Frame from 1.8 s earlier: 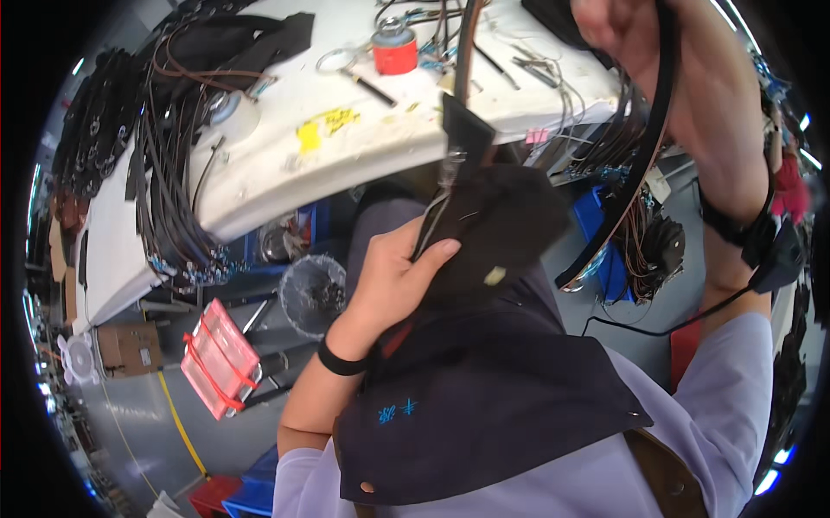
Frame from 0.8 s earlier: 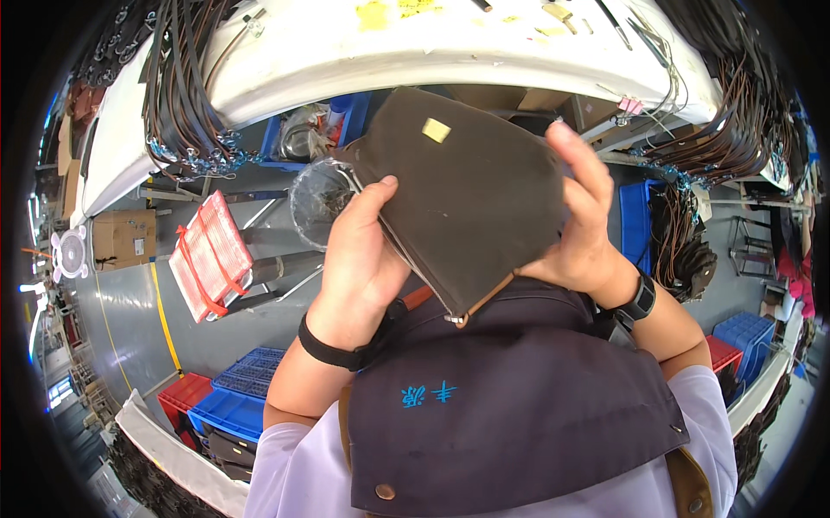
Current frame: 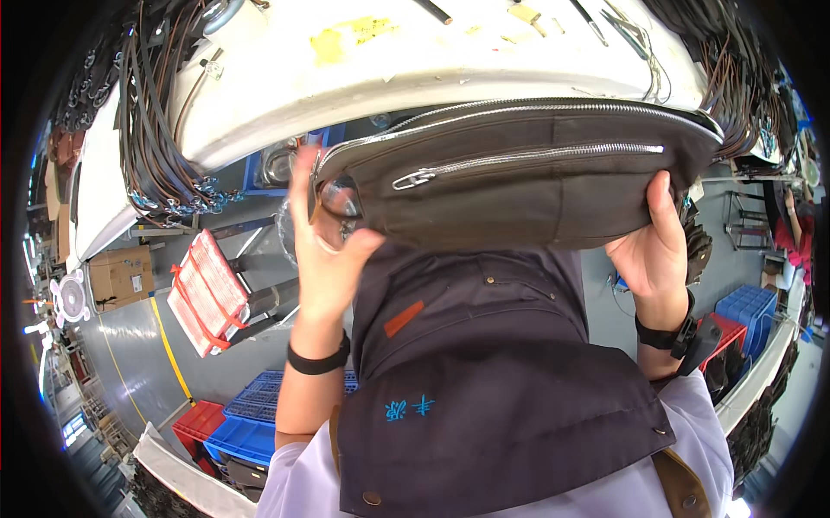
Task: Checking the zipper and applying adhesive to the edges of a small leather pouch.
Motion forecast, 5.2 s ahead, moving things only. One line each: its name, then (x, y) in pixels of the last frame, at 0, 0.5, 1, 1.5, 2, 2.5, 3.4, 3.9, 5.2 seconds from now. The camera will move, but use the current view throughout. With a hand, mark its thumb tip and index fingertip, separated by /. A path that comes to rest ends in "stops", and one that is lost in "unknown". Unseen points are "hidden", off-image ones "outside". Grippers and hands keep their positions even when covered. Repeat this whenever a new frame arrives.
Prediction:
dark olive zippered pouch with strap: (512, 177) (453, 235) (475, 244) (484, 232) (481, 258) (458, 197) (504, 206) (459, 190) (480, 257)
left hand: (381, 232)/(317, 156) (431, 270)/(430, 237) (435, 258)/(429, 229) (470, 283)/(454, 260) (468, 320)/(448, 313) (367, 254)/(323, 211) (459, 237)/(416, 194) (435, 205)/(435, 208) (481, 272)/(456, 215)
right hand: (664, 179)/(623, 143) (502, 236)/(507, 225) (455, 294)/(491, 254) (471, 269)/(479, 263) (510, 232)/(519, 225) (530, 210)/(543, 210) (505, 221)/(525, 201) (507, 218)/(499, 206) (500, 266)/(495, 241)

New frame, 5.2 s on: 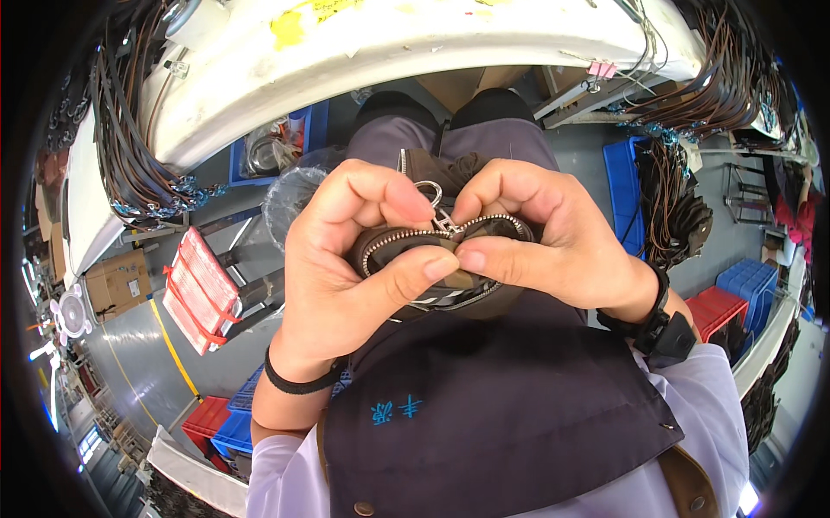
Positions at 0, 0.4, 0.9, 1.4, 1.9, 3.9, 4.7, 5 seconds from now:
dark olive zippered pouch with strap: (445, 246) (446, 260) (436, 256) (435, 258) (414, 243) (480, 171) (432, 198) (423, 214)
left hand: (447, 263)/(413, 200) (440, 276)/(428, 225) (419, 256)/(418, 239) (402, 241)/(400, 234) (323, 146)/(325, 158) (397, 221)/(347, 166) (431, 230)/(402, 200) (392, 209)/(382, 191)
right hand: (468, 255)/(464, 226) (477, 261)/(465, 253) (451, 262)/(452, 263) (447, 234)/(438, 249) (450, 213)/(441, 225) (564, 180)/(519, 144) (434, 253)/(436, 179) (422, 216)/(421, 179)

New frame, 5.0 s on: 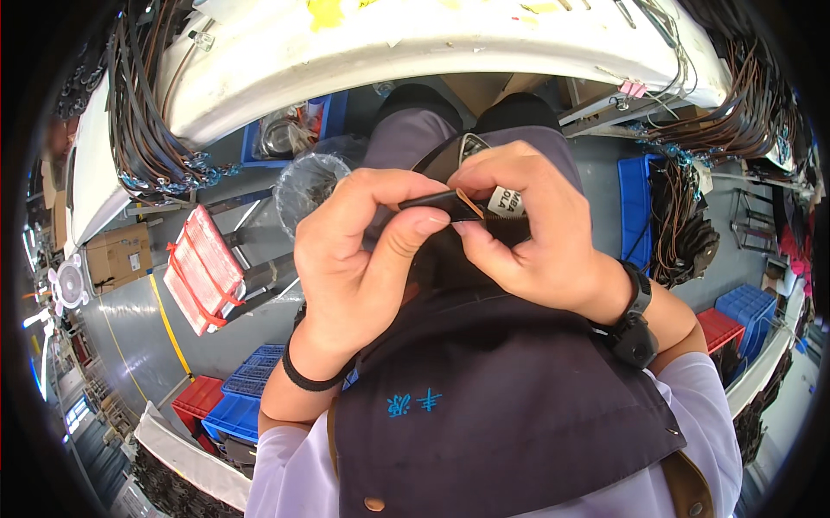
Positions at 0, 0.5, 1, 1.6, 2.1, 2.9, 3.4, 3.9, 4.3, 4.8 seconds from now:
dark olive zippered pouch with strap: (467, 220) (463, 259) (462, 253) (454, 244) (458, 239) (456, 237) (457, 235) (456, 237) (455, 228) (447, 207)
left hand: (437, 212)/(427, 192) (455, 199)/(440, 176) (454, 259)/(438, 240) (453, 255)/(446, 244) (450, 261)/(441, 261) (454, 248)/(439, 243) (453, 248)/(443, 238) (460, 252)/(435, 235) (448, 251)/(436, 245) (356, 141)/(356, 143)
right hand: (462, 221)/(471, 185) (474, 249)/(497, 263) (487, 237)/(505, 266) (484, 259)/(500, 268) (484, 222)/(499, 255) (472, 230)/(511, 250) (473, 229)/(507, 249) (477, 233)/(504, 251) (476, 213)/(502, 241) (495, 182)/(499, 218)

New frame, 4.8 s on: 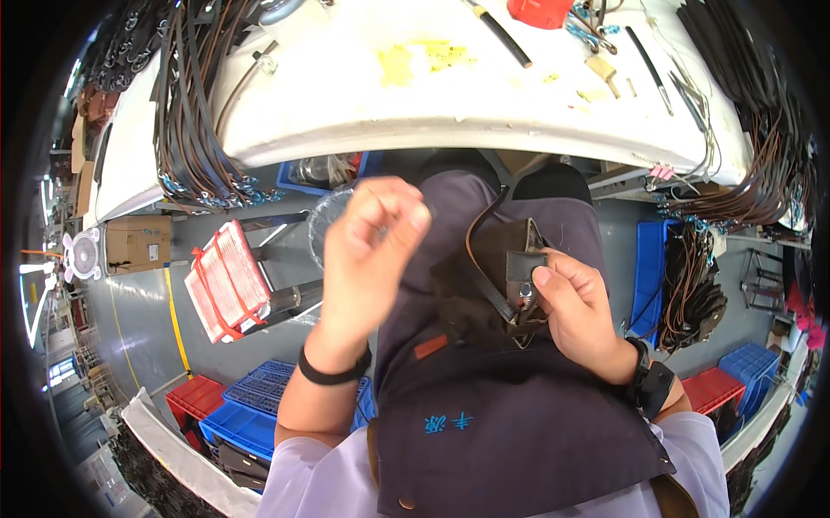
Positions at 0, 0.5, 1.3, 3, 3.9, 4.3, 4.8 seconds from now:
dark olive zippered pouch with strap: (493, 285) (492, 265) (491, 271) (483, 278) (478, 272) stops
left hand: (423, 216)/(421, 217) (345, 104)/(335, 104) (247, 108)/(242, 101) (286, 147)/(267, 133) (307, 226)/(300, 204) (315, 243)/(308, 234) (454, 303)/(452, 230)
right hand: (537, 269)/(536, 300) (540, 245)/(532, 270) (541, 253)/(533, 275) (529, 260)/(527, 281) (528, 247)/(529, 273) (521, 251)/(520, 272) (520, 251)/(518, 270)

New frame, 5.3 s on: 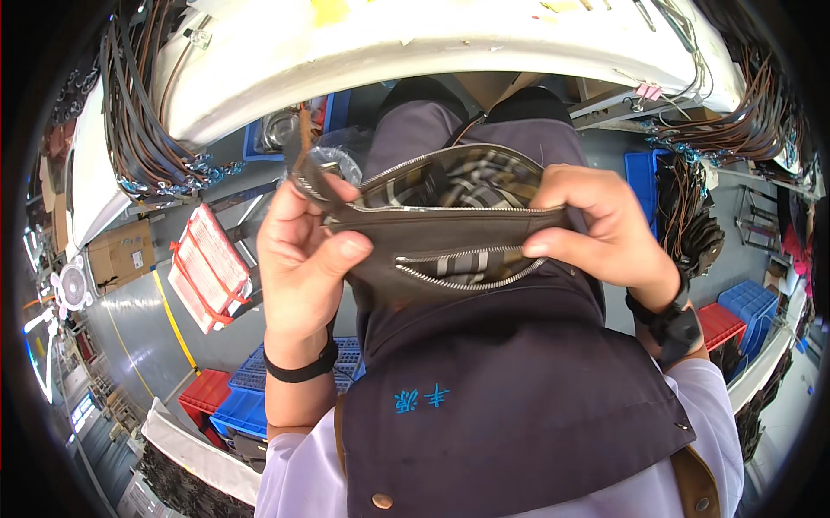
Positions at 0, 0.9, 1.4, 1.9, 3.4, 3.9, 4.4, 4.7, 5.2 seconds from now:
dark olive zippered pouch with strap: (447, 227) (495, 222) (490, 229) (532, 229) (530, 239) (571, 254) (508, 170) (511, 230) (463, 145)
thin black-handled brush: (645, 14) (645, 14) (645, 14) (645, 14) (645, 14) (645, 14) (645, 14) (645, 14) outside
left hand: (362, 242)/(333, 179) (421, 285)/(362, 205) (413, 260)/(370, 160) (461, 201)/(456, 178) (480, 234)/(468, 210) (488, 237)/(490, 242) (454, 237)/(465, 240) (479, 289)/(475, 275) (331, 245)/(355, 254)
right hand: (529, 256)/(538, 225) (527, 297)/(530, 292) (534, 314)/(541, 304) (618, 292)/(623, 275) (467, 126)/(466, 140) (436, 128)/(435, 142) (564, 204)/(546, 198) (536, 229)/(519, 227) (630, 2)/(647, 5)

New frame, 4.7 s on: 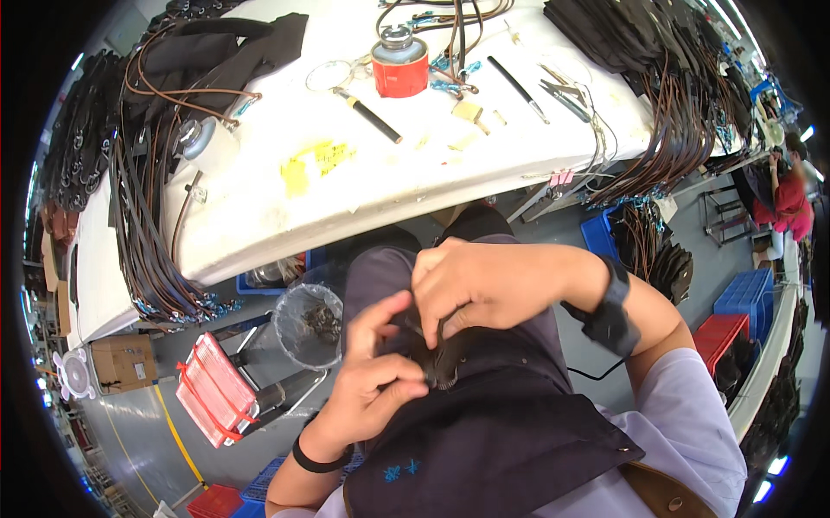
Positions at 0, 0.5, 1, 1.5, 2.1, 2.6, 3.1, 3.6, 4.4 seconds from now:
dark olive zippered pouch with strap: (441, 343) (394, 296) (385, 296) (364, 298) (349, 307) (388, 313) (396, 315) (403, 317) (398, 322)
thin black-handled brush: (517, 88) (524, 77) outside (501, 16) (523, 92) (496, 348) (469, 389) (465, 397) (464, 390)
left hand: (428, 386)/(423, 377) (323, 368)/(339, 372) (342, 364)/(352, 361) (293, 366)/(315, 372) (345, 398)/(346, 383) (406, 385)/(394, 374) unknown
right hand: (456, 339)/(443, 341) (531, 100)/(546, 95) (403, 7)/(418, 9) (478, 28)/(472, 32) (498, 110)/(502, 107) (446, 368)/(460, 333) (417, 367)/(418, 366) (418, 380)/(424, 378) (424, 379)/(430, 370)

